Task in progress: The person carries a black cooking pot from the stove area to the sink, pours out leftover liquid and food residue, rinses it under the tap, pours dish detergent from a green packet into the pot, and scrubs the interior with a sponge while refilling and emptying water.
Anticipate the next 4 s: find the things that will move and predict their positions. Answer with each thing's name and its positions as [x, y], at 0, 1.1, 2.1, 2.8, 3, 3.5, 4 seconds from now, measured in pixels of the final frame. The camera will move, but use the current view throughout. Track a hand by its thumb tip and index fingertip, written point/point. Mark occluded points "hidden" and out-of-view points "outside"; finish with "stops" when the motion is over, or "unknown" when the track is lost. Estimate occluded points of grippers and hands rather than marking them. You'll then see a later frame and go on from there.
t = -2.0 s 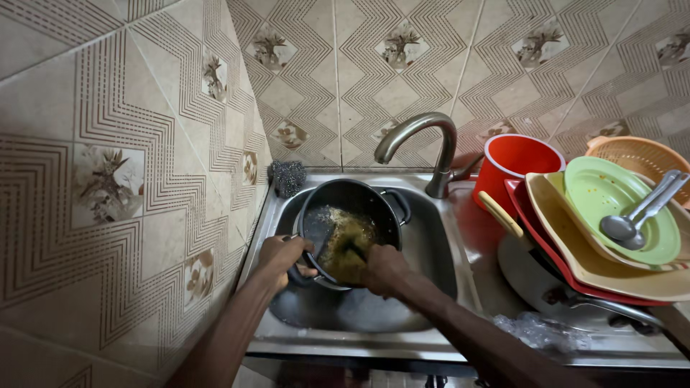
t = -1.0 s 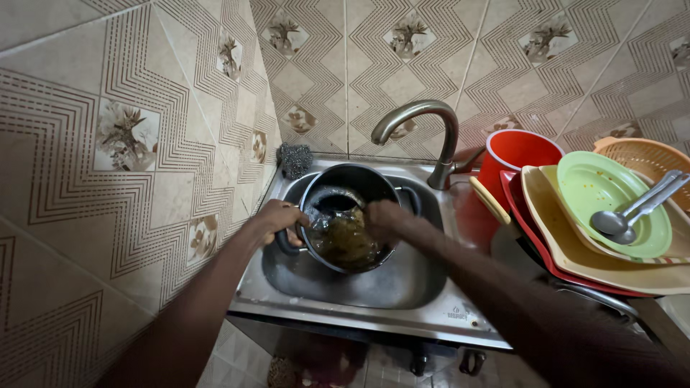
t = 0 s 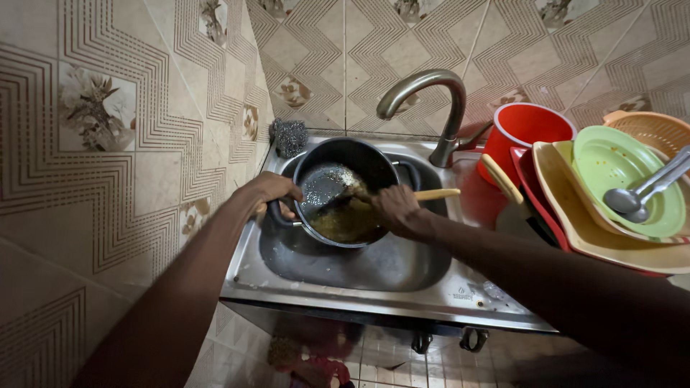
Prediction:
black cooking pot: [346, 193] [358, 191] [357, 190] [362, 191] [360, 190] [343, 206] [352, 205]
black ladle with yellow handle: [397, 197] [423, 194] [423, 221] [429, 205] [419, 216] [379, 204] [412, 168]
left hand: [303, 197]/[298, 200] [314, 185]/[309, 185] [314, 186]/[309, 187] [322, 184]/[317, 186] [326, 186]/[318, 189] [313, 224]/[301, 232] [395, 258]/[381, 266]
right hand: [375, 210]/[377, 205] [399, 209]/[391, 201] [390, 220]/[383, 205] [401, 204]/[397, 195] [395, 207]/[400, 204] [394, 226]/[396, 229] [380, 181]/[388, 182]

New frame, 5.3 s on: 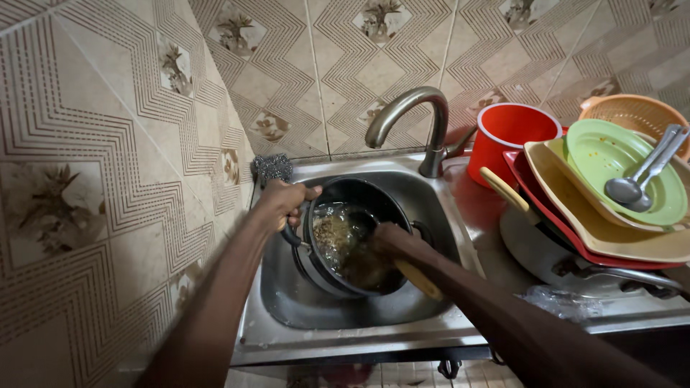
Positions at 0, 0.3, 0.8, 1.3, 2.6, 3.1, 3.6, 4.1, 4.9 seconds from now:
black cooking pot: [354, 237] [355, 237] [360, 236] [366, 238] [366, 236] [365, 237] [361, 235] [368, 239] [361, 240]
black ladle with yellow handle: [401, 263] [404, 261] [388, 269] [387, 267] [393, 267] [395, 264] [371, 249] [351, 268] [363, 236]
left hand: [319, 189]/[309, 201] [322, 188]/[311, 203] [325, 191]/[309, 206] [333, 190]/[314, 206] [333, 192]/[316, 207] [332, 193]/[314, 208] [325, 192]/[311, 207] [337, 192]/[315, 204] [329, 193]/[314, 207]
right hand: [383, 256]/[387, 254] [377, 243]/[381, 240] [359, 236]/[367, 232] [351, 235]/[362, 229] [360, 240]/[373, 234] [362, 256]/[369, 245] [368, 262]/[370, 259] [360, 276]/[362, 270] [360, 233]/[368, 242]

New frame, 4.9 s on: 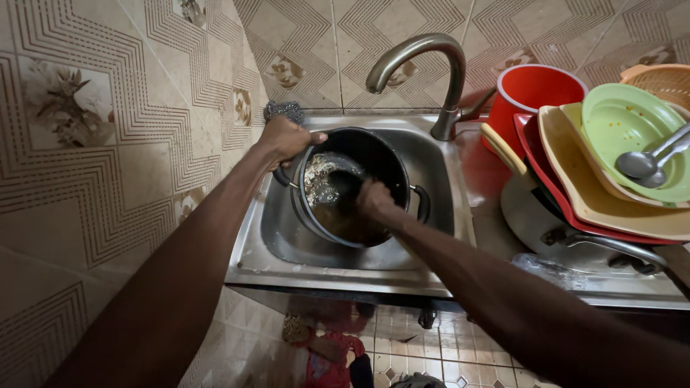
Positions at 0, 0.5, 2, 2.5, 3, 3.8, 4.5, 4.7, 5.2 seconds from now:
black cooking pot: [350, 188] [351, 187] [351, 187] [348, 189] [349, 188] [348, 191] [351, 196] [355, 198] [366, 208]
black ladle with yellow handle: [361, 191] [361, 192] [339, 191] [358, 180] [347, 191] [343, 178] [417, 206] [419, 198] [429, 217]
left hand: [324, 137]/[307, 149] [322, 138]/[309, 148] [314, 147]/[304, 154] [310, 149]/[302, 157] [310, 149]/[302, 158] [308, 148]/[300, 157] [309, 165]/[310, 156] [320, 160]/[325, 155] [343, 159]/[345, 158]
right hand: [358, 188]/[366, 197] [353, 192]/[368, 195] [346, 198]/[341, 178] [355, 174]/[366, 181] [348, 189]/[356, 179] [347, 183]/[350, 169] [374, 203]/[379, 193] [396, 195]/[398, 179] [386, 238]/[386, 230]

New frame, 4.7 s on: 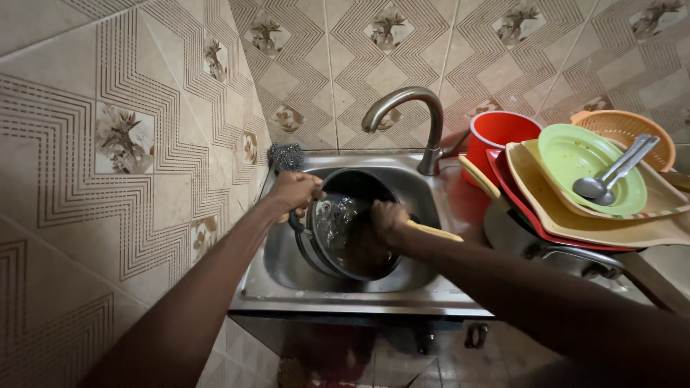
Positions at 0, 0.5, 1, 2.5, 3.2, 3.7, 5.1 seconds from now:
black cooking pot: [350, 224] [361, 231] [367, 228] [339, 206] [344, 191] [343, 193] [345, 199]
black ladle with yellow handle: [408, 224] [418, 243] [458, 242] [441, 195] [442, 162] [454, 164] [443, 179]
left hand: [319, 190]/[323, 186] [340, 189]/[341, 187] [359, 197]/[356, 185] [327, 172]/[313, 160] [322, 145]/[320, 154] [325, 145]/[327, 151] [313, 156]/[311, 160]
right hand: [386, 222]/[388, 208] [380, 264]/[378, 257] [405, 243]/[401, 234] [426, 197]/[430, 189] [425, 162]/[444, 147] [429, 156]/[453, 153] [429, 183]/[433, 181]

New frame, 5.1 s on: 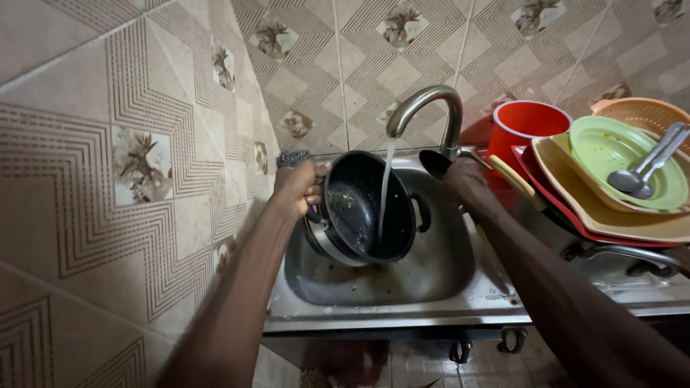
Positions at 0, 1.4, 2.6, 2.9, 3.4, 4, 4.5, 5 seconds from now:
black cooking pot: [361, 209] [370, 228] [377, 236] [374, 236] [373, 235] [378, 235] stops
black ladle with yellow handle: [458, 183] [391, 277] [388, 268] [387, 289] [382, 259] [373, 245] [440, 252] [405, 269]
left hand: [326, 166]/[325, 170] [316, 206]/[323, 204] [321, 216]/[326, 213] [317, 216]/[322, 214] [317, 218]/[320, 215] [327, 211]/[328, 214] [329, 213]/[330, 212] [341, 218]/[328, 217]
right hand: [444, 188]/[448, 185] [378, 253]/[381, 254] [354, 264]/[361, 269] [338, 257]/[339, 268] [349, 241]/[352, 250] [359, 236]/[358, 235] [399, 235]/[391, 229] [370, 254]/[362, 243]

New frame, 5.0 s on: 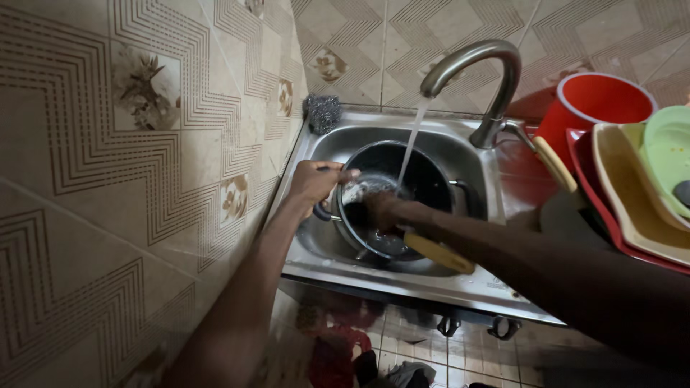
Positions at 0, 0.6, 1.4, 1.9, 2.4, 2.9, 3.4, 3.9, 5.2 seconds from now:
black cooking pot: [394, 200] [370, 174] [355, 131] [344, 124] [341, 126] [333, 131] [338, 140] [352, 149] [367, 183]
black ladle with yellow handle: [412, 238] [472, 240] [409, 210] [405, 218] [417, 237] [451, 198] [453, 211] [434, 222] [483, 235]
left hand: [353, 175]/[340, 171] [344, 143]/[345, 126] [354, 133]/[358, 111] [347, 126]/[351, 104] [343, 129]/[346, 107] [336, 128]/[337, 109] [342, 135]/[344, 119] [359, 139]/[360, 114] [313, 166]/[314, 165]
right hand: [378, 217]/[372, 204] [449, 217]/[453, 213] [397, 213]/[405, 202] [401, 209]/[398, 200] [387, 206]/[379, 196] [403, 218]/[399, 209] [405, 213]/[396, 210] [387, 221]/[384, 213] [471, 192]/[475, 179]

